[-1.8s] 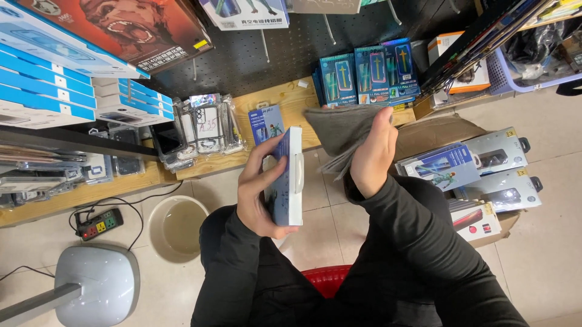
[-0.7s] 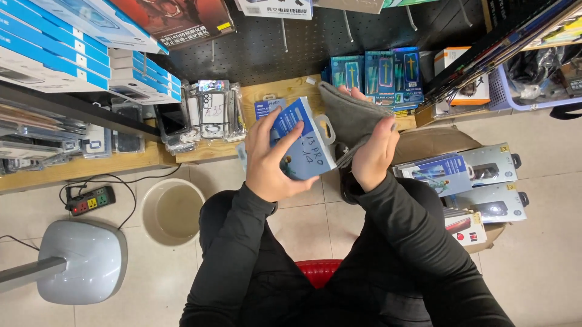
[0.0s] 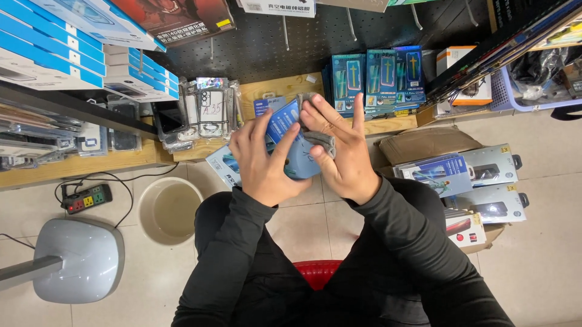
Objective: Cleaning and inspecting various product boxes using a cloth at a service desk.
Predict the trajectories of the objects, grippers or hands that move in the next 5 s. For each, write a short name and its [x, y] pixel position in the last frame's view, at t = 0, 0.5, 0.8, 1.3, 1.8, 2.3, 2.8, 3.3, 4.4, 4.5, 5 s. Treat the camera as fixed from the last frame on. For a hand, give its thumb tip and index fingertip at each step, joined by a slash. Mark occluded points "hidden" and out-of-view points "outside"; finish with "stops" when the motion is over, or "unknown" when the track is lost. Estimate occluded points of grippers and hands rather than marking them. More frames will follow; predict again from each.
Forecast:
blue and white screen protector box: [277, 145] [253, 137] [254, 139] [258, 138] [269, 134] [261, 127] [271, 133] [298, 154] [302, 169] stops
grey cleaning cloth: [318, 132] [327, 169] [343, 155] [325, 169] [328, 162] [346, 140] [327, 162] [357, 143] [324, 169] [335, 170] [339, 170]
left hand: [319, 164]/[298, 123] [298, 150]/[248, 124] [297, 144]/[250, 133] [311, 150]/[271, 129] [317, 148]/[284, 122] [293, 137]/[254, 113] [306, 152]/[269, 121] [314, 205]/[302, 146] [305, 205]/[313, 140] [306, 214]/[317, 145] [307, 210]/[317, 144]
right hand: [312, 149]/[302, 113] [339, 177]/[305, 153] [367, 164]/[320, 149] [319, 188]/[304, 143] [323, 164]/[312, 133] [375, 131]/[345, 132] [335, 182]/[309, 156] [397, 156]/[381, 145] [348, 202]/[308, 164] [354, 198]/[315, 164] [358, 184]/[321, 165]

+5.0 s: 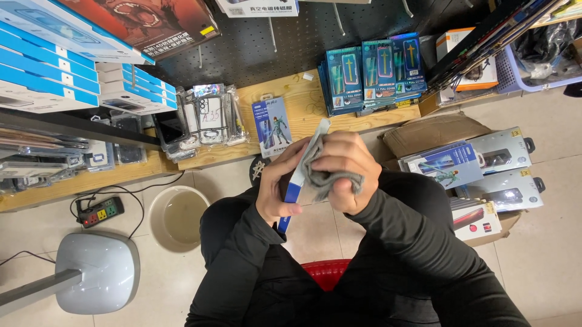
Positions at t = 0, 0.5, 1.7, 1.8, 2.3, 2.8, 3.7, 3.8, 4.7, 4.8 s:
blue and white screen protector box: [298, 174] [218, 150] [296, 149] [281, 136] [285, 137] [277, 133] [263, 146] [261, 147] [257, 143] [257, 142]
grey cleaning cloth: [327, 173] [322, 121] [275, 57] stops
left hand: [302, 214]/[308, 146] [175, 151]/[208, 115] [264, 140]/[253, 113] [293, 150]/[246, 107] [310, 157]/[254, 107] [298, 151]/[259, 111] [301, 161]/[250, 141] [299, 163]/[245, 145] [283, 151]/[217, 145] [287, 154]/[221, 152]
right hand: [347, 185]/[311, 168] [346, 105]/[338, 112] [319, 104]/[320, 101] [301, 122]/[307, 115] [302, 119]/[301, 130] [285, 151]/[291, 111] [282, 162]/[284, 144] [282, 165]/[284, 145] [293, 166]/[279, 170] [292, 167]/[278, 172]

